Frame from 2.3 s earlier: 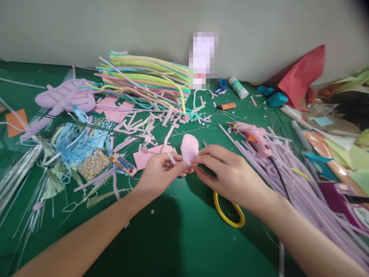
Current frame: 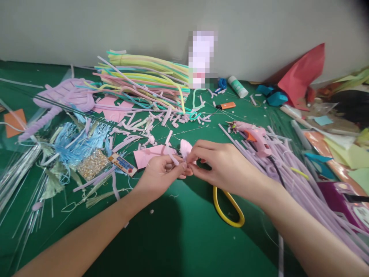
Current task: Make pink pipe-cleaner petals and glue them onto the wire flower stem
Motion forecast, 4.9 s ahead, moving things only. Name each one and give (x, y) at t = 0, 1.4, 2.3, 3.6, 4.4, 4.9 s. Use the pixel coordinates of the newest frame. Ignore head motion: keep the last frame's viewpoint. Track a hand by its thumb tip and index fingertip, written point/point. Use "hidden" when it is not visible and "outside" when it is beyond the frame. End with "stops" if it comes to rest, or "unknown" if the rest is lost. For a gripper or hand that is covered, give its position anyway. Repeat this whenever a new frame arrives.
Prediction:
pink pipe-cleaner petals on wire stem: (185, 150) (187, 139) (196, 143) (184, 170) (180, 167) (179, 166)
scissors with yellow and red handles: (223, 199) (223, 199) (223, 199) (229, 216) (209, 213) (207, 209)
left hand: (193, 166)/(187, 169) (187, 154)/(189, 158) (181, 144)/(184, 144) (159, 123)/(165, 145) (158, 129)/(162, 145) (156, 132)/(161, 145)
right hand: (191, 165)/(190, 166) (200, 133)/(201, 138) (201, 131)/(205, 125) (218, 221)/(219, 195) (207, 218)/(205, 191) (207, 210)/(205, 192)

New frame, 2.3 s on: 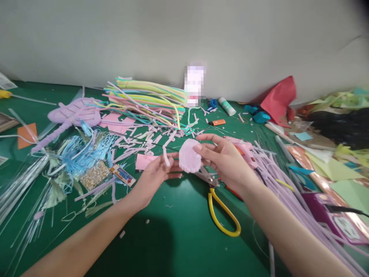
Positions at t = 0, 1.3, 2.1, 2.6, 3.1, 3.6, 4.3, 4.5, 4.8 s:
pink pipe-cleaner petals on wire stem: (190, 156) (178, 180) (175, 178) (175, 177) (174, 176) (172, 176) (172, 179) (173, 183) (178, 191)
scissors with yellow and red handles: (214, 186) (218, 225) (200, 219) (198, 214) (197, 211) (197, 208) (222, 193) (218, 182) (217, 194)
left hand: (177, 157)/(180, 157) (158, 139)/(163, 158) (157, 144)/(160, 158) (155, 145)/(159, 158) (156, 144)/(159, 157) (155, 144)/(158, 157) (157, 142)/(159, 158) (160, 139)/(160, 158) (164, 135)/(164, 160)
right hand: (192, 147)/(197, 141) (208, 228)/(209, 204) (198, 225)/(198, 200) (199, 219)/(197, 201) (185, 214)/(196, 203) (186, 206)/(197, 205) (203, 194)/(218, 189) (217, 184)/(223, 179) (207, 197)/(210, 196)

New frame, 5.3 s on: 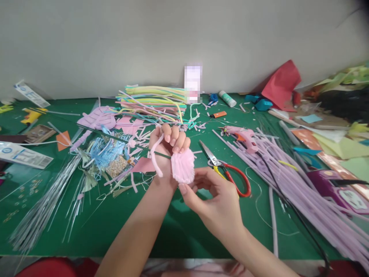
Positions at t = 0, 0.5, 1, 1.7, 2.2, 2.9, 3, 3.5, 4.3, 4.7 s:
pink pipe-cleaner petals on wire stem: (183, 166) (185, 164) (202, 134) (189, 142) (191, 146) stops
left hand: (162, 128)/(166, 145) (163, 125)/(167, 143) (157, 139)/(169, 136) (199, 143)/(194, 140) (203, 144)/(198, 148) (204, 144)/(198, 147) (204, 145)/(199, 147) (205, 148)/(201, 145) (209, 148)/(199, 147) (207, 146)/(198, 145)
right hand: (181, 185)/(185, 180) (183, 181)/(185, 178) (212, 140)/(216, 143) (199, 142)/(200, 146) (201, 147)/(203, 152) (205, 147)/(207, 152) (205, 148)/(207, 152) (205, 149)/(207, 152) (237, 136)/(249, 142) (239, 136)/(249, 138)

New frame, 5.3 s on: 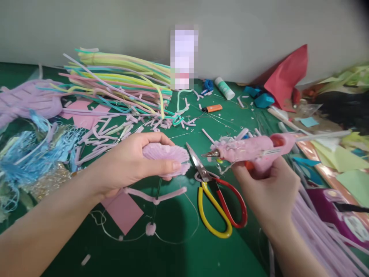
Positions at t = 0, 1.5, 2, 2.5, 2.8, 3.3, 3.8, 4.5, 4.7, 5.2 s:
pink pipe-cleaner petals on wire stem: (167, 159) (167, 161) (169, 162) (170, 165) (171, 168) (173, 169) (174, 168) (175, 171) (175, 171) (172, 169)
pink hot glue gun: (254, 152) (248, 157) (243, 145) stops
left hand: (185, 166)/(176, 154) (187, 166)/(177, 156) (189, 172)/(181, 161) (194, 175)/(183, 164) (190, 180)/(184, 166) (196, 183)/(186, 174) (201, 183)/(185, 171) (201, 179)/(186, 177) (193, 179)/(184, 176) (196, 178)/(184, 175)
right hand: (236, 162)/(253, 173) (234, 164)/(256, 181) (233, 152)/(238, 154) (205, 177)/(201, 179) (203, 178)/(201, 183) (206, 178)/(208, 186) (202, 181)/(203, 189) (197, 184)/(192, 179) (202, 174)/(195, 182) (189, 174)/(190, 182)

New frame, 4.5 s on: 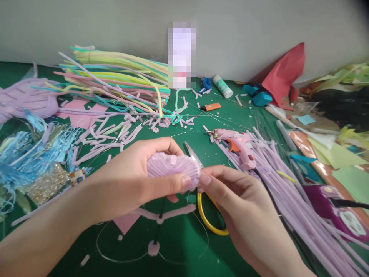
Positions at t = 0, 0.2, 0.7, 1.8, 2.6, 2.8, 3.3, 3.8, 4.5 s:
pink pipe-cleaner petals on wire stem: (174, 170) (173, 170) (171, 169) (172, 169) (172, 167) (172, 167) (173, 169) (173, 169) (132, 158)
left hand: (200, 178)/(185, 176) (192, 178)/(183, 175) (195, 177)/(183, 174) (193, 182)/(183, 173) (189, 178)/(181, 175) (189, 178)/(182, 175) (187, 176)/(182, 172) (186, 163)/(184, 166) (156, 123)/(153, 141)
right hand: (196, 183)/(191, 178) (200, 172)/(193, 180) (187, 173)/(189, 181) (189, 179)/(189, 183) (181, 192)/(189, 188) (187, 184)/(189, 186) (198, 170)/(193, 186) (201, 170)/(193, 181) (183, 174)/(182, 159)

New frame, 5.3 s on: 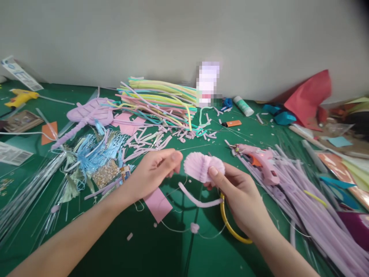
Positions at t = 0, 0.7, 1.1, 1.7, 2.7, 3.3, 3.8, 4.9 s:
pink pipe-cleaner petals on wire stem: (204, 167) (205, 168) (203, 169) (203, 167) (199, 172) (196, 174) (191, 167) (192, 164)
left hand: (184, 151)/(178, 175) (191, 162)/(182, 173) (189, 165)/(184, 174) (190, 168)/(182, 174) (189, 163)/(184, 171) (186, 161)/(180, 171) (179, 154)/(173, 165) (178, 155)/(174, 164)
right hand: (208, 167)/(204, 178) (208, 166)/(204, 179) (205, 169)/(202, 181) (206, 168)/(200, 178) (203, 171)/(200, 184) (198, 171)/(196, 186) (204, 169)/(205, 179) (205, 177)/(205, 178)

